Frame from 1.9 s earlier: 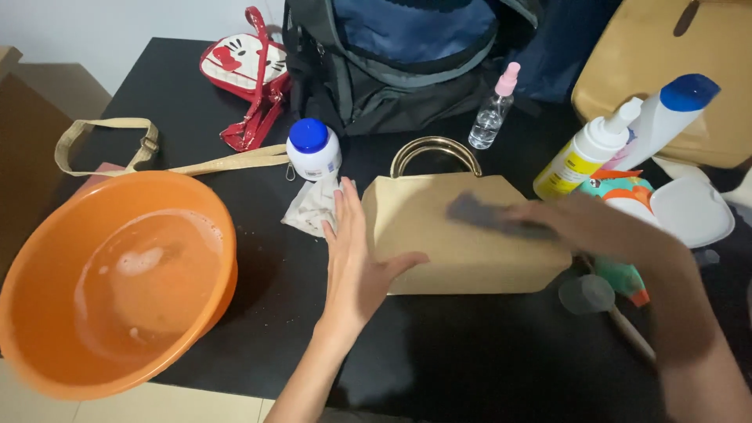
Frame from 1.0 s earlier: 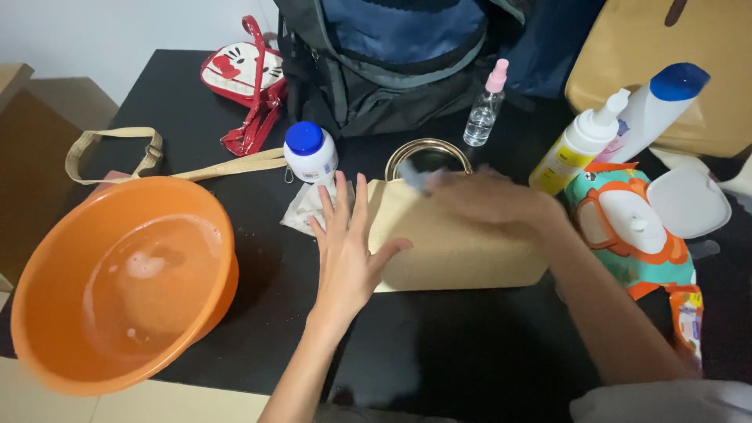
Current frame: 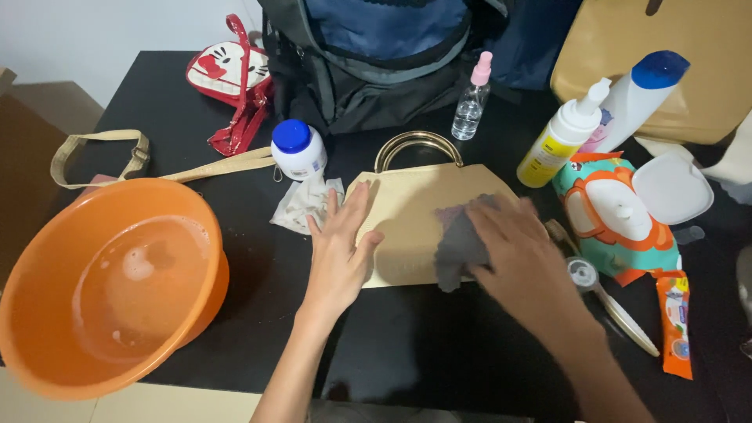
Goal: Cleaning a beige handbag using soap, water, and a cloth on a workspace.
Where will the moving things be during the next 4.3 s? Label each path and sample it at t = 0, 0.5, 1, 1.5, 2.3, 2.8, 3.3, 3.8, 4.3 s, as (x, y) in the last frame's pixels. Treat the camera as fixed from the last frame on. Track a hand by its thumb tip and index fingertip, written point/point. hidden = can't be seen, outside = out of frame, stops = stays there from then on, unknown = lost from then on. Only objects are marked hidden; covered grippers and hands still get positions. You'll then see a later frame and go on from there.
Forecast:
gray cleaning cloth: (464, 241) (473, 238) (406, 237) (460, 231) (505, 256) (396, 253) (400, 250) (493, 244) (468, 244)
left hand: (385, 230)/(368, 182) (376, 222)/(370, 190) (373, 221)/(364, 186) (374, 220)/(360, 183) (377, 221)/(381, 189) (361, 215)/(371, 187) (379, 224)/(368, 190) (383, 224)/(376, 193) (382, 226)/(378, 195)
right hand: (460, 272)/(464, 213) (468, 268)/(464, 208) (398, 284)/(402, 207) (440, 277)/(447, 194) (496, 317)/(501, 196) (393, 271)/(392, 227) (408, 279)/(392, 226) (480, 263)/(486, 209) (462, 263)/(481, 213)

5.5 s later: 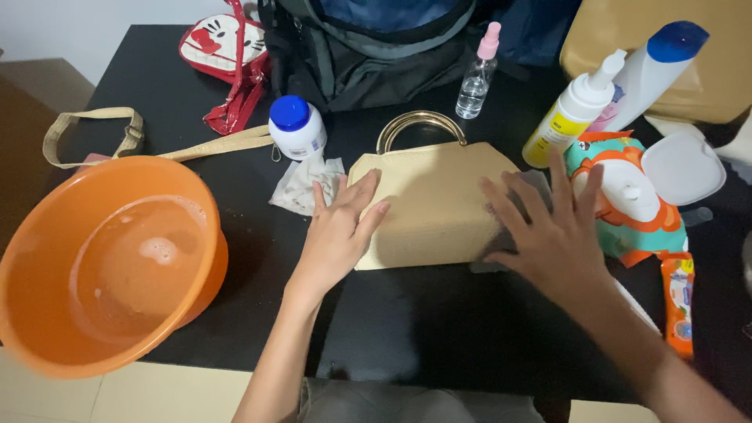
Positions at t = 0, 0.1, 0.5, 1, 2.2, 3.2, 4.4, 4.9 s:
beige handbag with metal handles: (441, 206) (441, 206) (441, 206) (443, 203) (439, 166) (439, 193) stops
gray cleaning cloth: (517, 217) (496, 241) (526, 223) (505, 215) (554, 209) (738, 191) (689, 30) (689, 30)
left hand: (385, 203)/(381, 173) (386, 203)/(382, 175) (386, 202)/(380, 172) (348, 185)/(360, 161) (361, 209)/(320, 141) (333, 270)/(318, 249) (314, 254)/(303, 231) (419, 315)/(417, 309)
right hand: (488, 261)/(486, 184) (460, 267)/(479, 188) (524, 249)/(512, 193) (494, 211)/(504, 165) (566, 228)/(561, 178) outside (742, 9)/outside unknown

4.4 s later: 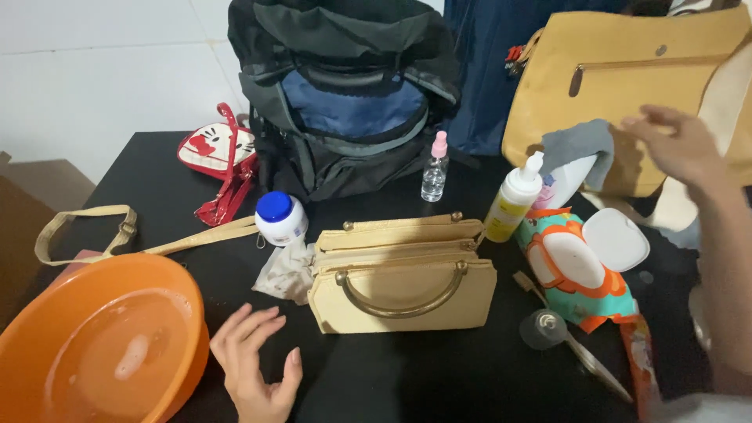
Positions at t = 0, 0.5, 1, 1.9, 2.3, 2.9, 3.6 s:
beige handbag with metal handles: (402, 278) (402, 278) (402, 278) (414, 274) (411, 274) (421, 285) (418, 263)
orange toothpaste tube: (640, 362) (640, 362) (640, 362) (636, 341) (638, 342) (619, 384) (619, 367)
left hand: (292, 344)/(282, 321) (395, 400)/(395, 393) outside (345, 259)/(339, 249) (347, 275)/(339, 243) (378, 320)/(338, 288) (334, 305)/(344, 289)

